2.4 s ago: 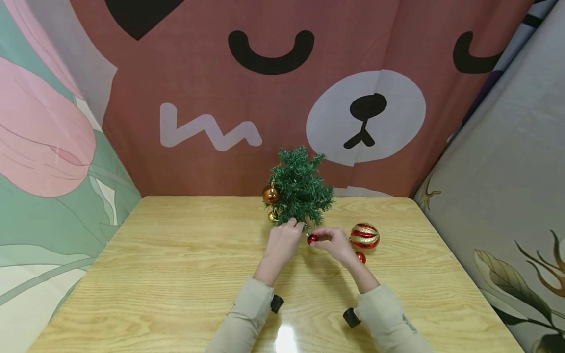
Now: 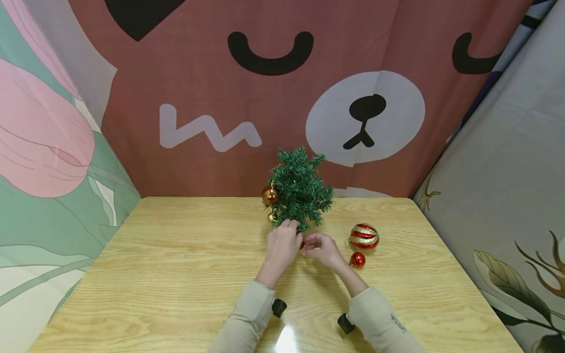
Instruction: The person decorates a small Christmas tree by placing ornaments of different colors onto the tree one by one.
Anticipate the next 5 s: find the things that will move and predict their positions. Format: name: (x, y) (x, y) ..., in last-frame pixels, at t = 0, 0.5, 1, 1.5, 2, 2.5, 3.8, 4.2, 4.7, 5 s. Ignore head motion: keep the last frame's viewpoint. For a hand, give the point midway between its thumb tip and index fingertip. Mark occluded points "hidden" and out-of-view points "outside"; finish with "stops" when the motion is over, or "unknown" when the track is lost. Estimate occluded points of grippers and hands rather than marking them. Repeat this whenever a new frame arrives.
left hand: (303, 230) (303, 230) (305, 228) (304, 225) (300, 210) (301, 194) (308, 169) stops
right hand: (306, 247) (307, 246) (313, 247) (316, 248) (323, 252) (336, 253) (366, 259) stops

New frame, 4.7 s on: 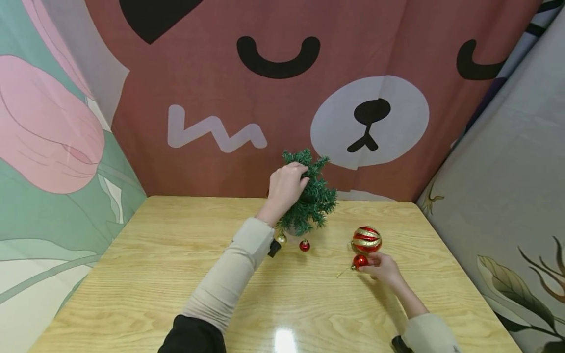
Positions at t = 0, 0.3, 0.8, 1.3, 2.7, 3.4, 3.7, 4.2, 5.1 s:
medium shiny red ball ornament: (360, 263) (360, 262) (359, 263) (358, 263) (351, 243) (347, 225) (344, 218) (340, 203) (333, 183)
right hand: (368, 265) (367, 264) (365, 264) (365, 266) (357, 245) (354, 226) (350, 217) (345, 203) (338, 183)

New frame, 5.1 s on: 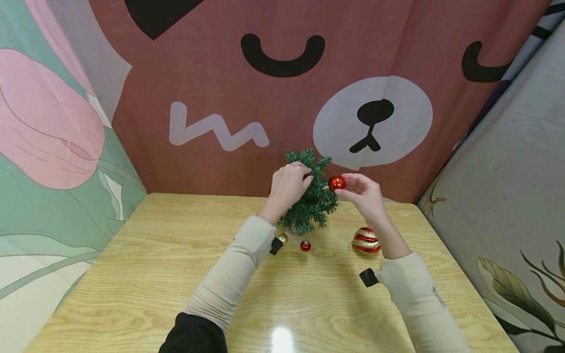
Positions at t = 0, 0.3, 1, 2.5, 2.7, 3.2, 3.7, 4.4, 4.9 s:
medium shiny red ball ornament: (336, 183) (334, 178) (332, 167) (340, 165) (342, 167) (340, 170) (336, 172) (333, 176) (336, 180)
right hand: (341, 183) (339, 177) (337, 166) (343, 165) (345, 167) (344, 169) (339, 170) (337, 172) (338, 175)

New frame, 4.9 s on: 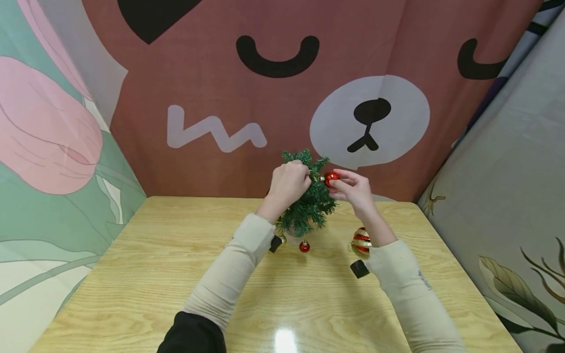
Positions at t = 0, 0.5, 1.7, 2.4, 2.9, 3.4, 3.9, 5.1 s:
medium shiny red ball ornament: (332, 180) (331, 181) (329, 192) (316, 195) stops
left hand: (306, 179) (311, 179) (312, 174) (309, 176) (306, 181) (305, 188) (306, 200) (304, 208)
right hand: (334, 175) (334, 177) (333, 188) (334, 190) (338, 194) (345, 197) (356, 204) (376, 224)

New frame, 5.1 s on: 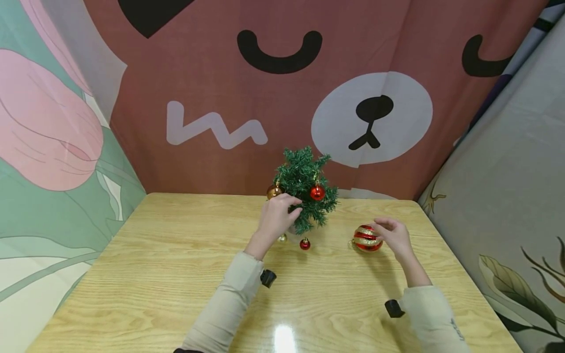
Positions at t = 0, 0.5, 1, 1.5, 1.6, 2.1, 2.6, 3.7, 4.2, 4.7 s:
large red and gold striped ornament: (367, 238) (367, 238) (367, 238) (367, 238) (367, 238) (367, 239) (365, 234) (353, 227) (346, 227) (337, 227)
right hand: (376, 222) (381, 225) (380, 229) (377, 230) (376, 231) (376, 232) (376, 229) (367, 225) (361, 225) (352, 224)

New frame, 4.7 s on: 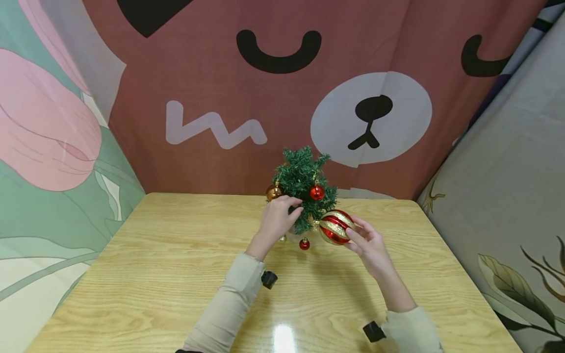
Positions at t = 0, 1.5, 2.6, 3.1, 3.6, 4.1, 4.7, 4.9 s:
large red and gold striped ornament: (336, 227) (321, 230) (317, 234) (317, 234) (318, 235) (318, 234) (314, 229) (314, 229)
right hand: (351, 224) (333, 227) (328, 230) (331, 230) (331, 233) (331, 233) (326, 230) (326, 230)

